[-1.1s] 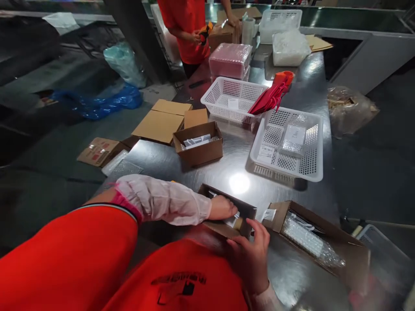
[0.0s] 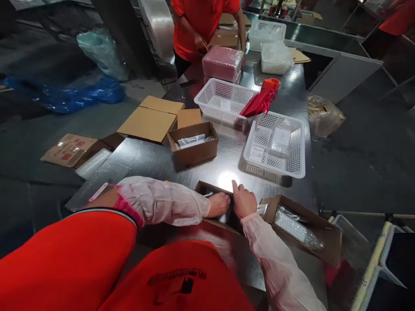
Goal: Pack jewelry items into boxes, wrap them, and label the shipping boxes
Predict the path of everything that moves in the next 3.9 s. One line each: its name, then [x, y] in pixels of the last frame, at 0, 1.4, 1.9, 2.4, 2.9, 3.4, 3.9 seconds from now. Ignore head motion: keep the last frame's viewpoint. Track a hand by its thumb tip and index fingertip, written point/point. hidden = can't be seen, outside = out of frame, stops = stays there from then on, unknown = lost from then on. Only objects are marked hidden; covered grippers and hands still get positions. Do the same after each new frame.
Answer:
small cardboard box: [220, 209] [214, 208] [213, 198] [218, 211] [216, 215] [214, 208] [209, 210]
bubble-wrapped jewelry item: [280, 141] [283, 119] [223, 214] [223, 215] [207, 214] [207, 214] hidden
white gift bag: [220, 216] [218, 208] hidden hidden hidden hidden hidden
left hand: [225, 208]/[224, 211] [259, 154]/[264, 142] [196, 207]/[202, 199] [217, 210]/[216, 208] [192, 206]/[186, 206] [205, 221]/[200, 221] [202, 243]/[209, 208]
right hand: [238, 196]/[233, 183] [236, 193]/[235, 188] [238, 195]/[236, 193] [237, 200]/[235, 195] [240, 214]/[239, 214] [227, 211]/[237, 197] [220, 207]/[229, 191]

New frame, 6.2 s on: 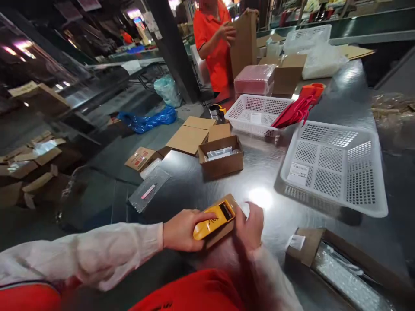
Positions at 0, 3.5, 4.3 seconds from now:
small cardboard box: [222, 226] [264, 191] [264, 191]
small cardboard box: [221, 157] [206, 202] [199, 202]
yellow tape dispenser: [213, 221] hidden [138, 189]
left hand: [201, 240]/[217, 216] [158, 242]/[178, 206] [150, 188]/[168, 172]
right hand: [232, 210]/[229, 212] [168, 221]/[180, 200] [163, 222]/[172, 197]

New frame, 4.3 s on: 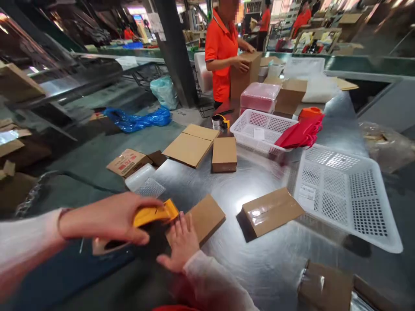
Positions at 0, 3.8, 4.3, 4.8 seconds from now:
small cardboard box: [198, 223] hidden [237, 184] [237, 184]
small cardboard box: [344, 292] hidden hidden [216, 272]
yellow tape dispenser: [139, 226] hidden outside outside

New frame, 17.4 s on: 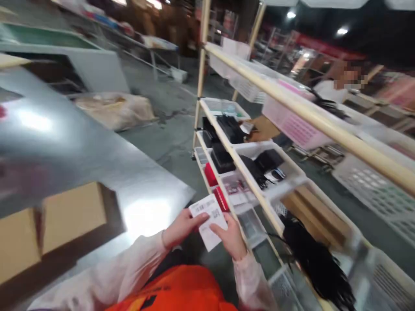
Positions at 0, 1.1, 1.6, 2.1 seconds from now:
white shipping labels: [209, 221] [194, 159] [183, 149] [141, 162]
left hand: [210, 215]/[208, 221] [164, 152]/[165, 153] unknown
right hand: [206, 226]/[211, 215] [196, 158]/[195, 159] [185, 148]/[183, 151] [142, 158]/[145, 162]

